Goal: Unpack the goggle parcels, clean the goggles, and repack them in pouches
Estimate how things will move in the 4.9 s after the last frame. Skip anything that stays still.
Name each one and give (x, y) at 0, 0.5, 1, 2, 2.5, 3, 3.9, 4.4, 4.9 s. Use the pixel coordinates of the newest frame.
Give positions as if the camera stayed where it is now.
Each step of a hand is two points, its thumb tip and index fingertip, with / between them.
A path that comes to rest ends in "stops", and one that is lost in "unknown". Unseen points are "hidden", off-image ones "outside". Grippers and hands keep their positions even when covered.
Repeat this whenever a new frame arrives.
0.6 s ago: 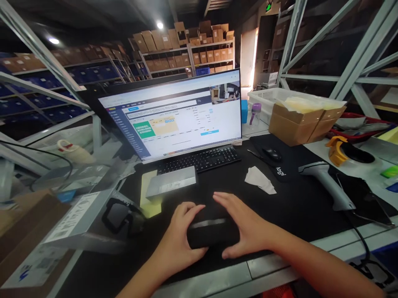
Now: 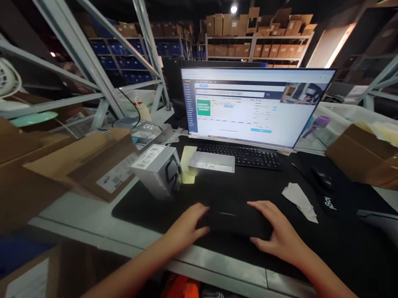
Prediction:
black zippered goggle case: (234, 222) (241, 221) (250, 221) (246, 222) (233, 215) (233, 221) (255, 213) (257, 206) (334, 183)
left hand: (205, 229)/(210, 209) (205, 222)/(213, 210) (212, 223)/(217, 212) (209, 217)/(211, 219) (205, 205)/(200, 220) (249, 226)/(240, 224) (229, 238)/(244, 192) (235, 212)/(251, 188) (203, 177)/(206, 181)
right hand: (257, 235)/(248, 205) (259, 232)/(251, 207) (264, 233)/(258, 206) (262, 232)/(256, 206) (252, 231)/(237, 200) (224, 221)/(221, 210) (283, 181)/(266, 179) (264, 220)/(271, 177) (353, 184)/(386, 164)

